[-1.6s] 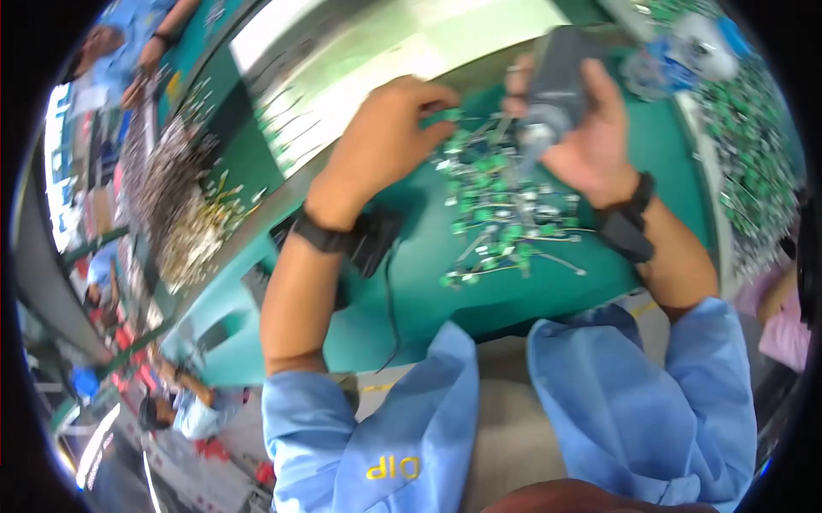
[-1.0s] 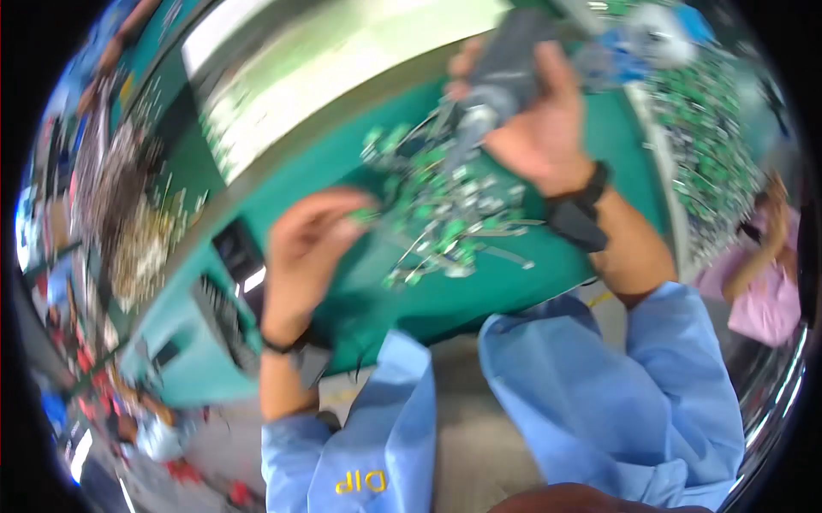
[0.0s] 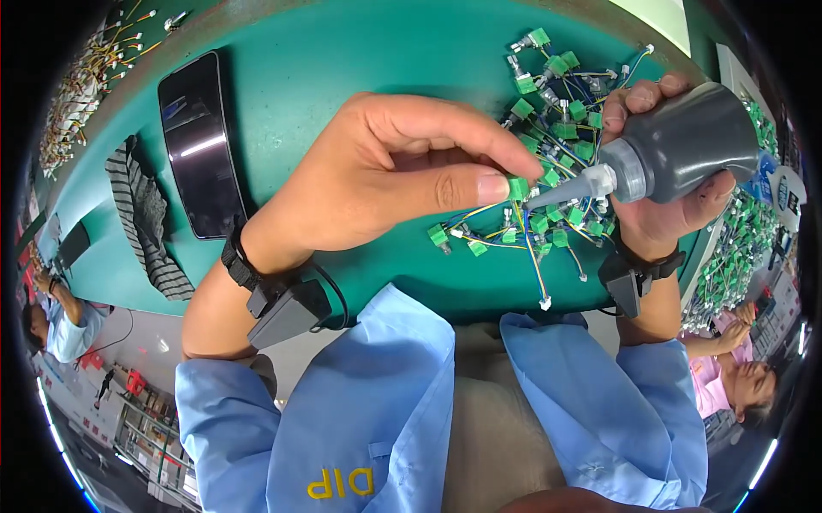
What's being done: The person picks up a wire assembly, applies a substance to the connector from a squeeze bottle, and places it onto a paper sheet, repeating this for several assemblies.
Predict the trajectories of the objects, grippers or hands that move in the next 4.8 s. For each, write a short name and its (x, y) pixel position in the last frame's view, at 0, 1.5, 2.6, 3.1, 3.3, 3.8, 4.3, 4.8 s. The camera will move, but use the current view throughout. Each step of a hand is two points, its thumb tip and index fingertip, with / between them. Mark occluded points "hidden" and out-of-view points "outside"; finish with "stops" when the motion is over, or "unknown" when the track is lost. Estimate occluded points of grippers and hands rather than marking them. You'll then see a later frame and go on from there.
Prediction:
dark grey squeeze bottle: (668, 149) (670, 150) (680, 135) (674, 149) (672, 155) (668, 159) (671, 158) (675, 159)
wire assembly with green connector: (528, 237) (526, 237) (544, 234) (543, 249) (532, 253) (529, 251) (524, 250) (522, 248)
left hand: (494, 192)/(523, 171) (489, 190)/(518, 170) (479, 209)/(514, 179) (490, 224)/(525, 174) (485, 230)/(521, 186) stops
right hand: (733, 234)/(672, 93) (750, 220)/(678, 76) (744, 171)/(671, 71) (747, 217)/(680, 83) (737, 237)/(665, 89) (729, 244)/(657, 93) (734, 210)/(645, 76) unknown

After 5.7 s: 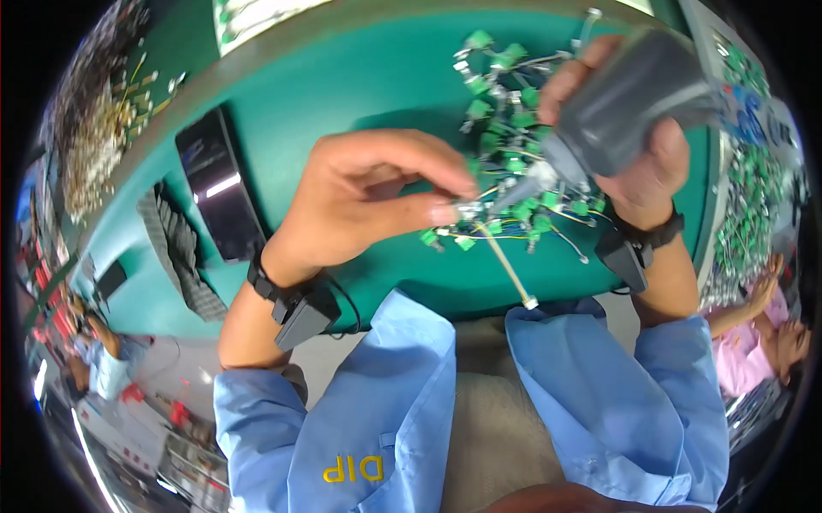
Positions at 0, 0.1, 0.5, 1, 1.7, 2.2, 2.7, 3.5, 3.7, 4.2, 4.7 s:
dark grey squeeze bottle: (619, 109) (597, 84) (623, 44) (629, 78) (633, 68) (638, 70) (639, 59) (637, 63) (629, 86) (618, 93) (616, 94)
wire assembly with green connector: (495, 246) (433, 252) (277, 51) outside outside outside outside hidden hidden hidden hidden
wire assembly with green connector: hidden hidden hidden hidden hidden hidden (454, 66) (490, 184) (478, 199) (494, 225) (492, 225)
left hand: (433, 219)/(445, 189) (389, 212)/(397, 181) (111, 139)/(101, 100) unknown
right hand: (677, 127)/(564, 43) (644, 77)/(553, 34) (645, 35)/(586, 5) (684, 69)/(600, 26) (687, 72)/(602, 25) (693, 70)/(607, 20) (697, 66)/(627, 20) (695, 63)/(604, 11) (713, 101)/(600, 29) (719, 128)/(589, 31) (708, 132)/(584, 31)

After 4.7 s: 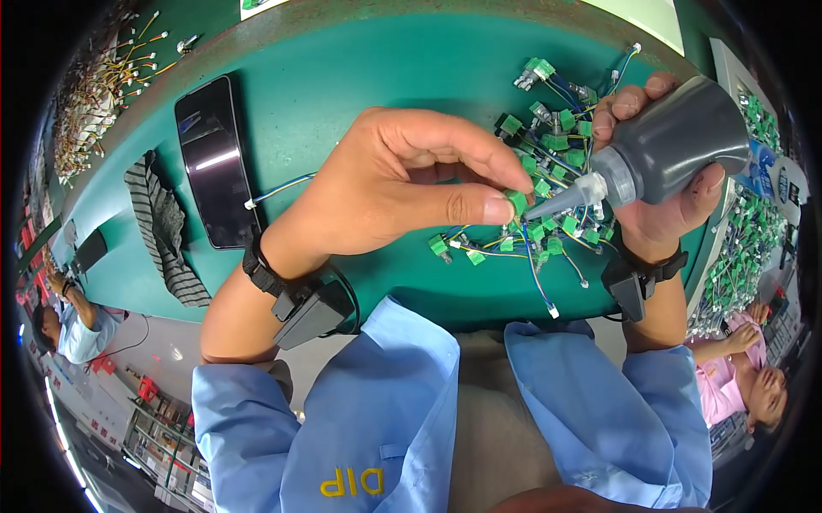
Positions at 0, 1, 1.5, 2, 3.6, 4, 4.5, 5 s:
right hand: (741, 201)/(650, 75) (742, 202)/(654, 83) (744, 168)/(665, 75) (740, 162)/(667, 73) (734, 199)/(647, 78) (728, 194)/(639, 74) stops

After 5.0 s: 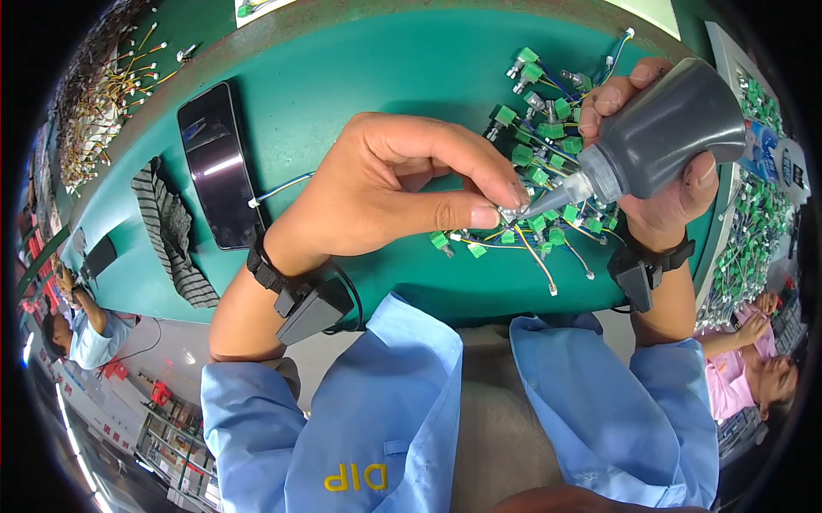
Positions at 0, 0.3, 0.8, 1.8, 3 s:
dark grey squeeze bottle: (660, 132) (651, 127) (687, 102) (674, 94) (674, 92)
wire assembly with green connector: (525, 241) (519, 244) (399, 249) hidden hidden
wire assembly with green connector: (290, 183) (290, 183) (290, 183) (290, 183) (335, 159)
left hand: (490, 222)/(502, 200) (482, 222)/(489, 202) (307, 202)/(298, 108) unknown
right hand: (728, 172)/(632, 59) (719, 164)/(624, 59) (735, 106)/(670, 48) (721, 105)/(658, 45) (724, 96)/(658, 38)

